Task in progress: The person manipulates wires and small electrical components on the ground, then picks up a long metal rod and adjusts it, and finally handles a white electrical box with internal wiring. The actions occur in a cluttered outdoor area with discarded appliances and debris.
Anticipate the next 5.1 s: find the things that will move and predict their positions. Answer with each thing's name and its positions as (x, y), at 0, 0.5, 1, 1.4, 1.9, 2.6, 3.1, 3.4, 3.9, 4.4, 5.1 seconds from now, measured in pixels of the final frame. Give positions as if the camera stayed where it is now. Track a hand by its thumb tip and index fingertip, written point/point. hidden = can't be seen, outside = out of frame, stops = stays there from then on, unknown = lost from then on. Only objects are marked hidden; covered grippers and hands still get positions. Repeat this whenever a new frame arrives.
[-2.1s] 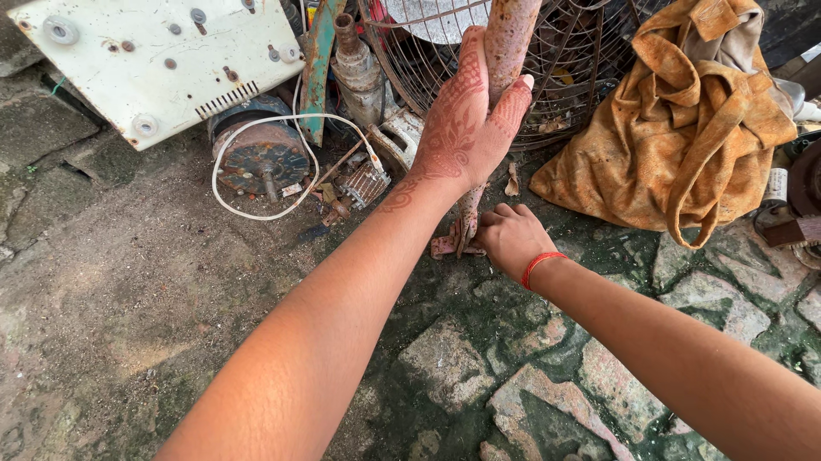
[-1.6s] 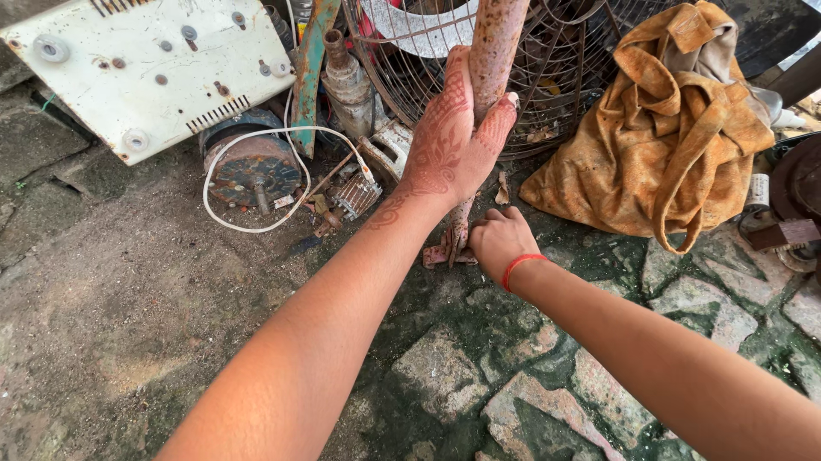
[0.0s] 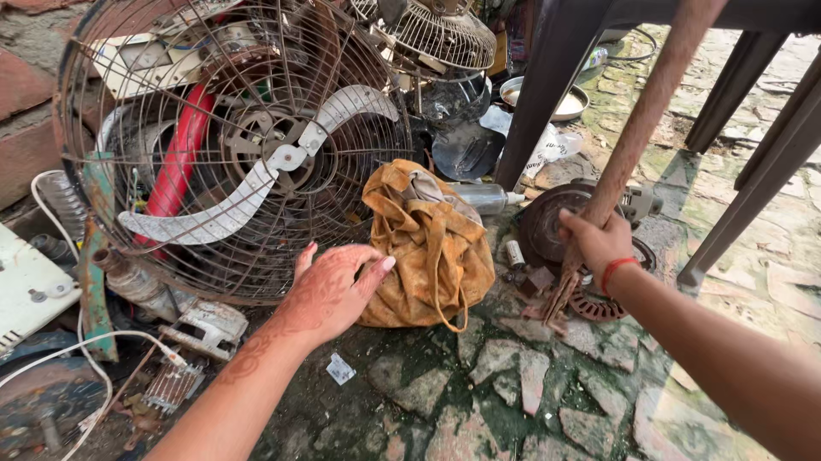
long rusty metal rod: (629, 147) (620, 151) (582, 167) (584, 175) (584, 175) hidden hidden hidden hidden hidden hidden
white electrical box with internal wiring: (23, 292) (23, 292) (23, 292) (23, 292) (23, 292) (23, 292) (23, 292) outside outside outside (34, 412)
round rusty wire fan grille: (237, 147) (237, 147) (237, 147) (237, 147) (237, 147) (248, 164) (244, 158) (249, 158) (249, 155) (243, 150) (233, 148)
left hand: (389, 261)/(379, 261) (379, 284)/(372, 276) (339, 298)/(330, 266) (253, 252)/(277, 290) (8, 247)/(86, 254) (19, 392)/outside outside outside outside outside outside/(76, 423)
right hand: (566, 215)/(572, 223) (566, 207)/(576, 219) (567, 187)/(609, 172) (425, 153)/(413, 156) (229, 334)/(209, 293) (119, 297)/(91, 265) (114, 279)/(42, 224) (125, 294)/(63, 235) (128, 300)/(71, 236) (119, 306)/(71, 235) (120, 337)/(97, 292)

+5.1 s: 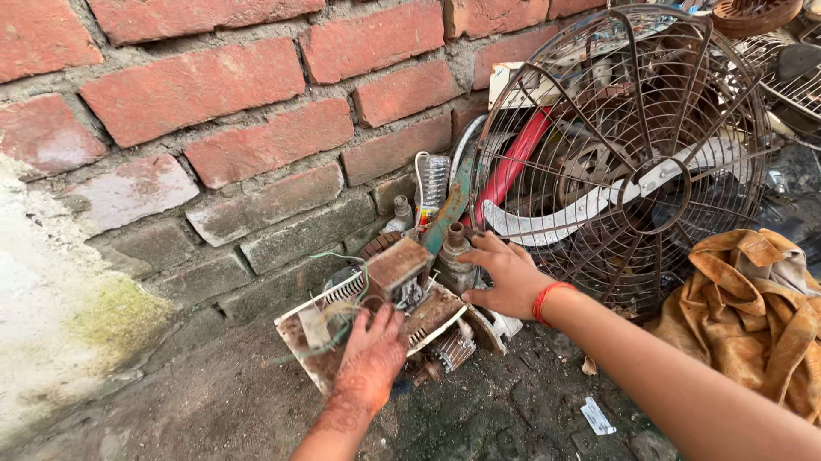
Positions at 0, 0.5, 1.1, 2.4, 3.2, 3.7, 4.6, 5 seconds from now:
white electrical box with internal wiring: (369, 320) (369, 316) (367, 316) (383, 337) (372, 374) (399, 383) (525, 407) (512, 411)
left hand: (366, 371)/(396, 344) (390, 367)/(396, 350) (404, 374)/(392, 350) (334, 300)/(313, 316) (327, 352)/(324, 354) (371, 330)/(367, 328) (521, 363)/(504, 358) (498, 371)/(477, 356)
right hand: (467, 300)/(459, 258) (435, 323)/(428, 278) (397, 318)/(385, 268) (390, 335)/(373, 271) (418, 349)/(382, 322) (484, 407)/(464, 351) (604, 452)/(602, 393) (584, 439)/(576, 385)

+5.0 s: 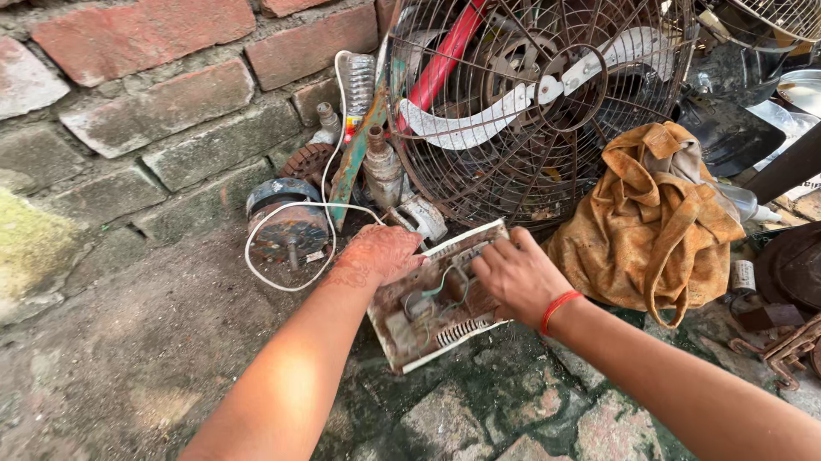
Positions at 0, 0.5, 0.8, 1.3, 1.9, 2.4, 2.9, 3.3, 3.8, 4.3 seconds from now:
small grey wired component: (418, 306) (418, 306) (418, 306) hidden hidden hidden hidden (437, 266) (433, 276) (441, 271)
left hand: (425, 261)/(408, 250) (410, 284)/(402, 264) (405, 286)/(404, 265) (425, 321)/(415, 262) (414, 297)/(415, 285) (429, 293)/(438, 268) (436, 284)/(446, 250) (434, 324)/(417, 290) (437, 316)/(442, 254) (452, 311)/(446, 252)
right hand: (498, 310)/(492, 265) (505, 296)/(494, 244) (490, 300)/(481, 244) (461, 319)/(438, 268) (458, 323)/(453, 289) (451, 314)/(447, 284) (434, 301)/(446, 280) (447, 290)/(456, 285) (447, 287)/(455, 280) (461, 278)/(457, 270)

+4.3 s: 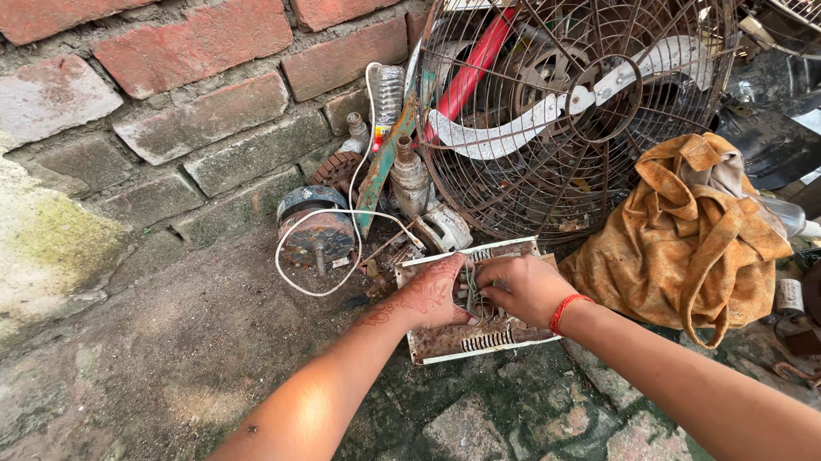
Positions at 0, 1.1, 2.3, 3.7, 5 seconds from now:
small grey wired component: (467, 287) (473, 284) (469, 277) (477, 273) (483, 278)
left hand: (475, 327)/(470, 268) (454, 303)/(479, 262) (481, 307)/(459, 265) (490, 300)/(471, 260) (481, 302)/(474, 265)
right hand: (484, 294)/(481, 287) (471, 284)/(478, 284) (513, 270)/(511, 291) (491, 273)/(487, 279) (499, 283)/(493, 289)

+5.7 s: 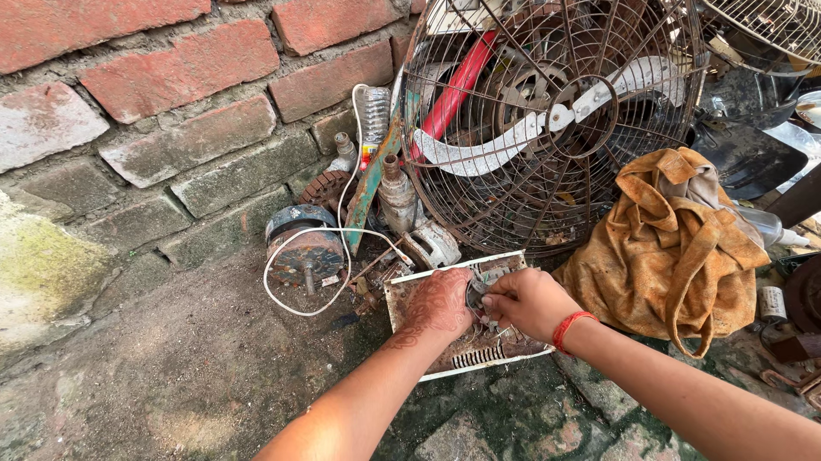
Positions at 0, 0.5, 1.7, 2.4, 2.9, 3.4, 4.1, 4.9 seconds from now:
left hand: (470, 314)/(468, 278) (486, 323)/(472, 287) (483, 318)/(466, 278) (474, 310)/(466, 292) (477, 312)/(467, 292) (476, 312)/(462, 281) (466, 314)/(465, 276) (470, 318)/(466, 276)
right hand: (488, 300)/(495, 312) (498, 301)/(486, 285) (491, 303)/(487, 295) (486, 297)/(498, 307) (484, 299)/(495, 307) (491, 305)/(493, 307) (492, 310)/(484, 305) (481, 307)/(481, 309)

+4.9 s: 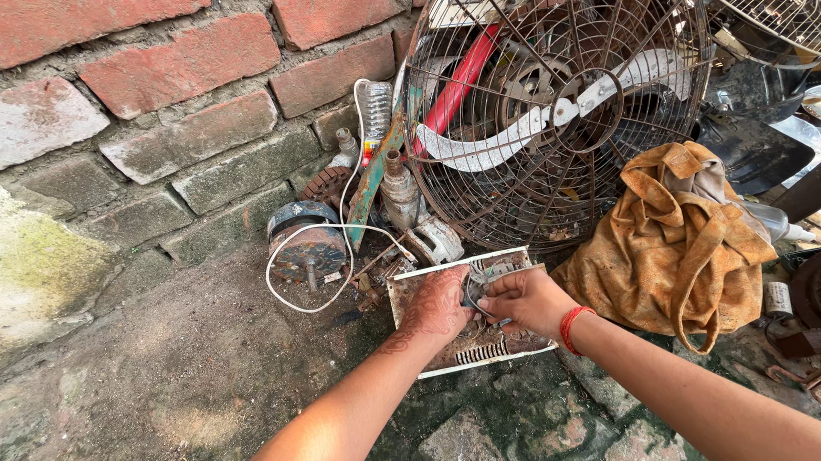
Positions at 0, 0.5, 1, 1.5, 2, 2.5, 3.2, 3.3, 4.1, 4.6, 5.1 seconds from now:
small grey wired component: (473, 291) (476, 293) (479, 295) (475, 288) (457, 289) (461, 287) (462, 286) (463, 287) (475, 294) stops
right hand: (483, 304)/(482, 306) (484, 312)/(488, 318) (491, 316)/(487, 316) (484, 315)/(493, 299) (513, 263)/(527, 293) (497, 323)/(504, 295) (504, 286)/(517, 278) (485, 292)/(492, 287) (484, 300)/(477, 274) stops

